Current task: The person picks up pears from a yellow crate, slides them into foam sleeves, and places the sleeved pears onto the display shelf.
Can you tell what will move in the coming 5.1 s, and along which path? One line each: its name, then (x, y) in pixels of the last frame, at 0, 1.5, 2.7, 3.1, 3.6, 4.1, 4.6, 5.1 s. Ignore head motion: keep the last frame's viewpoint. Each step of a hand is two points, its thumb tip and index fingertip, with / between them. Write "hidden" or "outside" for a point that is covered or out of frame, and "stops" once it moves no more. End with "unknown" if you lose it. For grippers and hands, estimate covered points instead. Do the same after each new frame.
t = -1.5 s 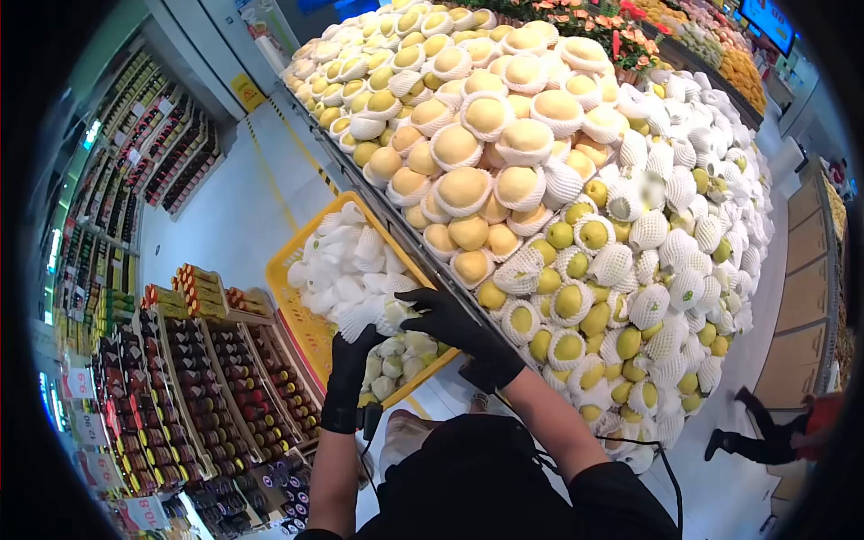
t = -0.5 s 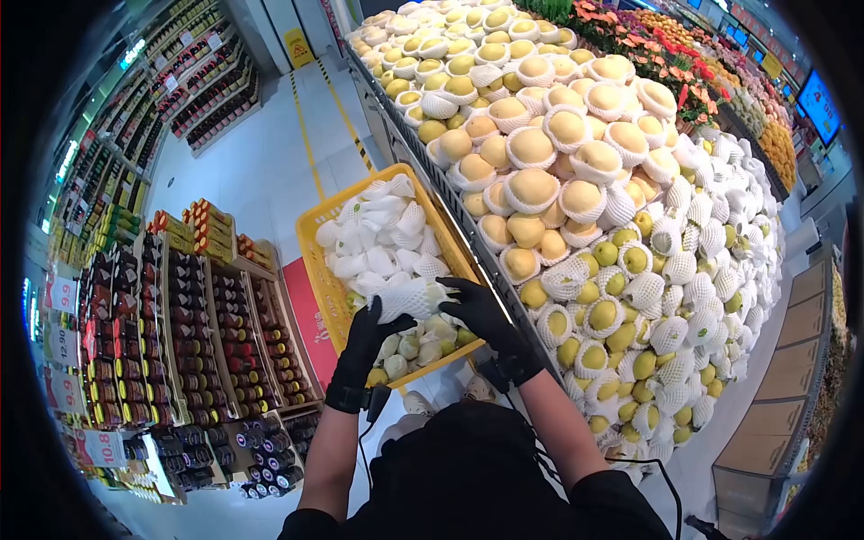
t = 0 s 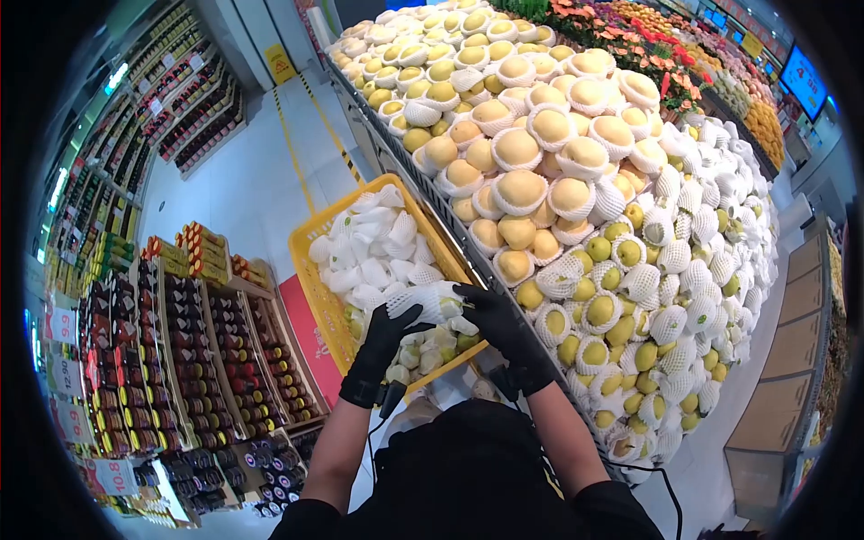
green pear: (445, 304) (433, 274) (439, 277) (430, 287) (423, 295) (420, 290) (415, 291) (427, 287)
white foam net sleeve: (423, 304) (411, 276) (429, 275) (420, 287) (411, 295) (411, 290) (410, 292) (422, 288)
left hand: (416, 306)/(422, 295) (411, 298)/(410, 276) (387, 265)/(395, 251) (405, 285)/(415, 275) (400, 280)/(413, 273) (417, 304)/(420, 272) (431, 310)/(437, 278) (399, 278)/(409, 268)
right hand: (463, 311)/(458, 289) (452, 284)/(451, 275) (468, 285)/(467, 277) (459, 292)/(458, 285) (449, 300)/(451, 293) (447, 299)/(450, 293) (446, 300)/(449, 291) (455, 298)/(458, 292)

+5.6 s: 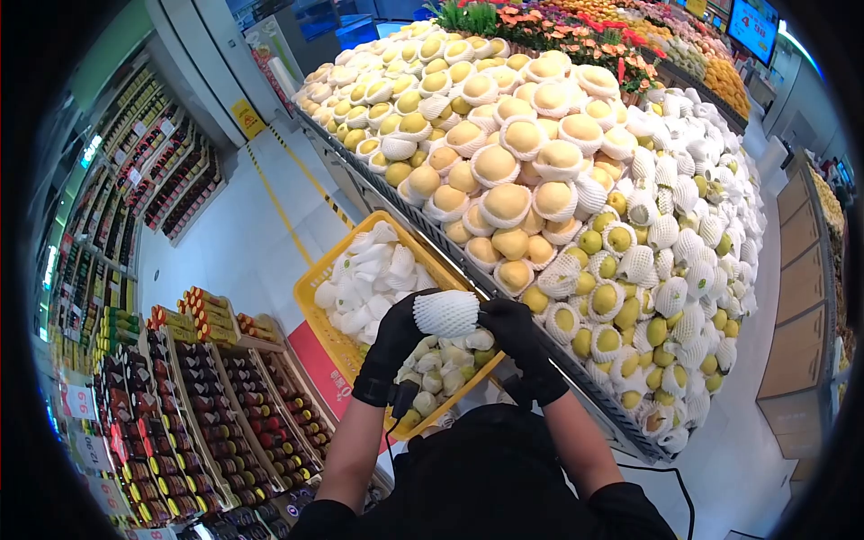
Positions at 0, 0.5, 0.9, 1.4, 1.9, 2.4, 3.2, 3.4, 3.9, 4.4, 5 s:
green pear: (450, 313) (484, 308) (511, 295) (553, 301) (546, 307) (524, 332) (536, 349) (580, 350) (664, 354) (687, 345) (732, 309)
white foam net sleeve: (447, 313) (480, 308) (504, 297) (548, 302) (543, 308) (520, 334) (533, 352) (578, 352) (662, 356) (685, 346) (731, 308)
left hand: (419, 300)/(437, 293) (468, 308)/(470, 285) (488, 292)/(499, 289) (547, 312)/(538, 285) (539, 312)/(542, 301) (500, 345)/(493, 309) (539, 384)/(535, 334) (575, 389)/(578, 337) (664, 385)/(668, 344) (674, 375)/(689, 324) (640, 362)/(644, 325)
right hand: (476, 319)/(478, 312) (505, 315)/(504, 309) (536, 301)/(535, 278) (556, 316)/(559, 293) (546, 333)/(546, 300) (533, 333)/(527, 319) (531, 366)/(536, 340) (575, 359)/(565, 342) (665, 357)/(647, 348) (686, 346)/(678, 330) (723, 307)/(735, 312)

